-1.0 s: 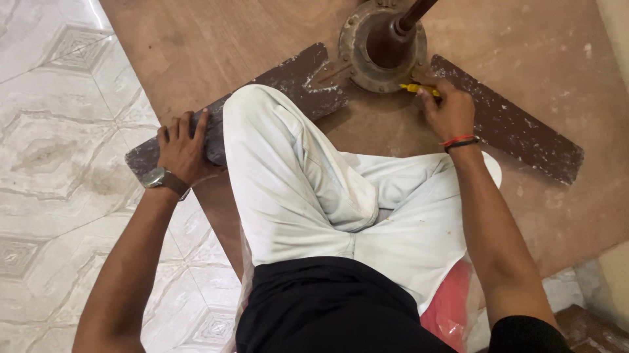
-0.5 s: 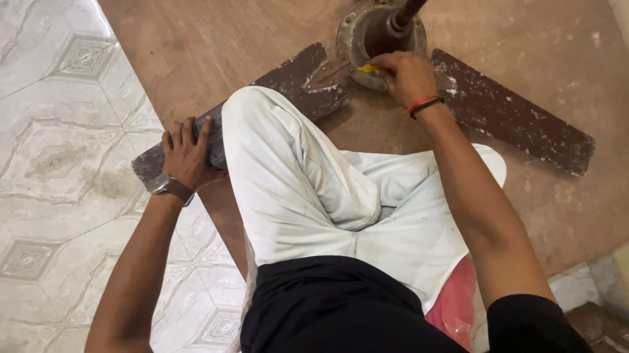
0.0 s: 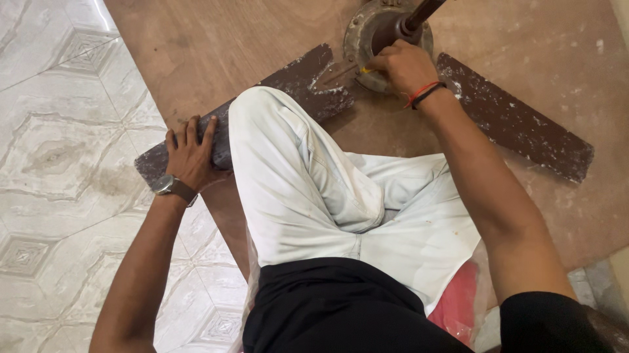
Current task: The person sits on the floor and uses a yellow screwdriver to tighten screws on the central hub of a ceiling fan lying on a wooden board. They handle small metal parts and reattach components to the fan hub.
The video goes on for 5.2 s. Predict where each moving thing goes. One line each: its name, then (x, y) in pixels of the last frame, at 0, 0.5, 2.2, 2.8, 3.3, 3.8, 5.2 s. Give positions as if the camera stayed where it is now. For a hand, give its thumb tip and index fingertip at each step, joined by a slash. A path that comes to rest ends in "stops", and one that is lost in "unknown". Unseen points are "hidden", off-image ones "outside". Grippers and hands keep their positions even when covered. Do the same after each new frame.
yellow screwdriver: (368, 70) (368, 71) (434, 84) (427, 76) (431, 69) (444, 66) (505, 109)
brown ceiling fan: (387, 47) (387, 47) hidden (390, 60) (396, 57) stops
right hand: (384, 71)/(371, 66) (374, 72)/(376, 67) (448, 85)/(440, 78) (431, 80)/(436, 72) (440, 65)/(444, 63) (450, 62)/(450, 61) (488, 123)/(499, 114)

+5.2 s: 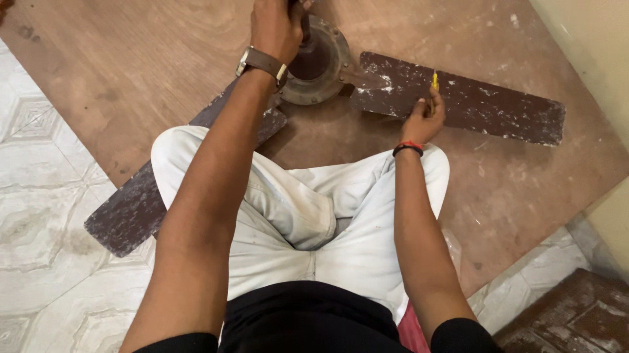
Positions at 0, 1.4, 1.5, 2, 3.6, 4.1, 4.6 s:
yellow screwdriver: (434, 83) (371, 107) (374, 107) (367, 72) (352, 76) (347, 66) (339, 69)
left hand: (300, 1)/outside (329, 20)/outside (328, 16)/(313, 22) (317, 13)/(311, 18) unknown
right hand: (423, 102)/(431, 90) (385, 97)/(375, 110) (387, 97)/(378, 112) (370, 68)/(374, 68) (356, 72)/(359, 71) (344, 62)/(359, 60) (338, 67)/(348, 58)

